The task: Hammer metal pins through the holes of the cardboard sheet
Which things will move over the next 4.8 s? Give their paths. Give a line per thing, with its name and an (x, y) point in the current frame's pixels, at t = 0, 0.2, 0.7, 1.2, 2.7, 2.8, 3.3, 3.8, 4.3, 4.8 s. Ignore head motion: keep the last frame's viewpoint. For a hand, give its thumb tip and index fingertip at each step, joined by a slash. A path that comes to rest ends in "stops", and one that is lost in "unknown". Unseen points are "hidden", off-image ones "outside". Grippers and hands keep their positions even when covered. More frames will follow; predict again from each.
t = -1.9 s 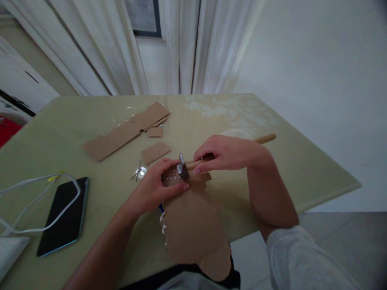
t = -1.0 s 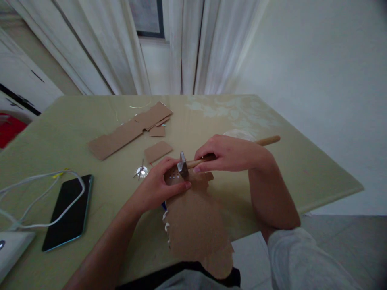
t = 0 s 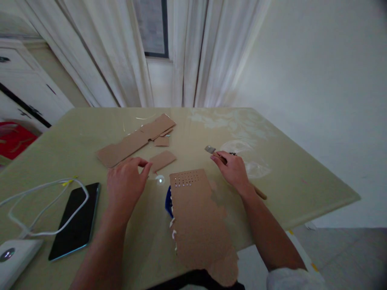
thin metal pin: hidden hidden (151, 177) (153, 172) (192, 179) stops
left hand: (151, 163)/(148, 167) (148, 174)/(142, 178) (148, 178)/(145, 180) (155, 172)/(151, 169) (192, 176)/(188, 177) (192, 176)/(189, 177) (193, 176)/(192, 178) (192, 176)/(193, 177) (191, 176)/(195, 177) (193, 179)/(193, 177)

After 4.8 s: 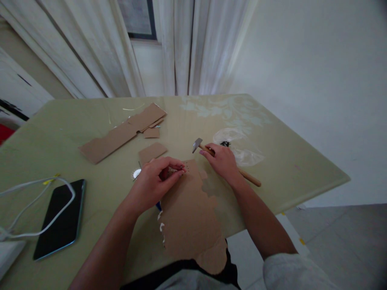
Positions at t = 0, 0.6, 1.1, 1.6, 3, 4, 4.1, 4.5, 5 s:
right hand: (201, 151)/(203, 151) (205, 153)/(214, 163) (200, 158)/(211, 163) (199, 157)/(209, 162) (199, 159)/(208, 164) (199, 160)/(210, 165) (201, 157)/(210, 165) (200, 159)/(209, 166) (200, 162)/(210, 168)

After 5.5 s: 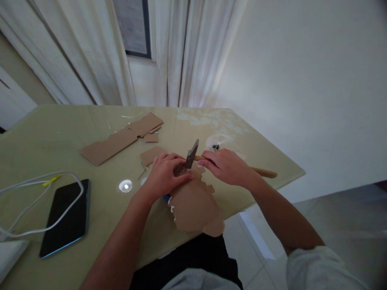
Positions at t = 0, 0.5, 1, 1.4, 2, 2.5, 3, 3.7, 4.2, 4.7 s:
small hammer with wooden handle: (202, 159) (201, 159) (202, 158) (201, 160) (202, 143) (201, 148) stops
thin metal pin: hidden hidden hidden hidden hidden hidden (142, 173) (149, 169) (150, 163) (188, 147)
left hand: (191, 175)/(187, 165) (191, 175)/(188, 164) (191, 175)/(188, 164) (192, 175)/(188, 164) (188, 171)/(187, 163) (179, 161)/(180, 157) (139, 171)/(134, 177) (147, 168)/(146, 171) (147, 160)/(150, 162) (188, 143)/(187, 146)
right hand: (199, 161)/(206, 165) (198, 162)/(205, 166) (199, 160)/(206, 165) (198, 163)/(205, 166) (197, 143)/(202, 150) (197, 146)/(200, 150) stops

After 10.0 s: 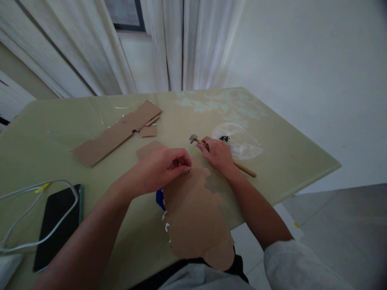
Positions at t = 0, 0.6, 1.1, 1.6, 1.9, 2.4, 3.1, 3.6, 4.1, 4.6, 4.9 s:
small hammer with wooden handle: (204, 144) (204, 144) (204, 144) (211, 138) (223, 147) (217, 157) (215, 155) (218, 150) (216, 152) (213, 156) (212, 156)
right hand: (198, 144)/(202, 146) (198, 144)/(202, 146) (198, 144)/(202, 146) (206, 138)/(209, 148) (214, 151)/(223, 161) (209, 161)/(217, 168) (209, 158)/(219, 167) (210, 153)/(221, 163) (209, 155)/(220, 164) (208, 159)/(218, 166) (207, 159)/(217, 165)

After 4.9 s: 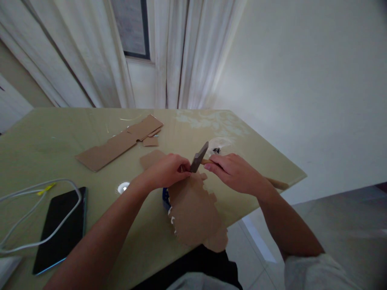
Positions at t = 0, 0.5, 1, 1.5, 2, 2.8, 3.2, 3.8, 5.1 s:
small hammer with wooden handle: (209, 162) (209, 162) (210, 160) (204, 167) (204, 168) (201, 145) (202, 152) stops
thin metal pin: hidden hidden hidden hidden hidden hidden hidden (149, 169) (193, 168)
left hand: (189, 174)/(188, 177) (189, 175)/(188, 176) (192, 186)/(187, 174) (192, 186)/(189, 175) (192, 186)/(187, 174) (187, 177)/(182, 156) (146, 169)/(143, 170) (145, 170)/(144, 172) (194, 167)/(192, 169)
right hand: (205, 163)/(212, 170) (205, 165)/(212, 171) (205, 163)/(210, 170) (202, 168)/(210, 174) (202, 171)/(208, 176) (197, 145)/(201, 151) (198, 151)/(201, 155) stops

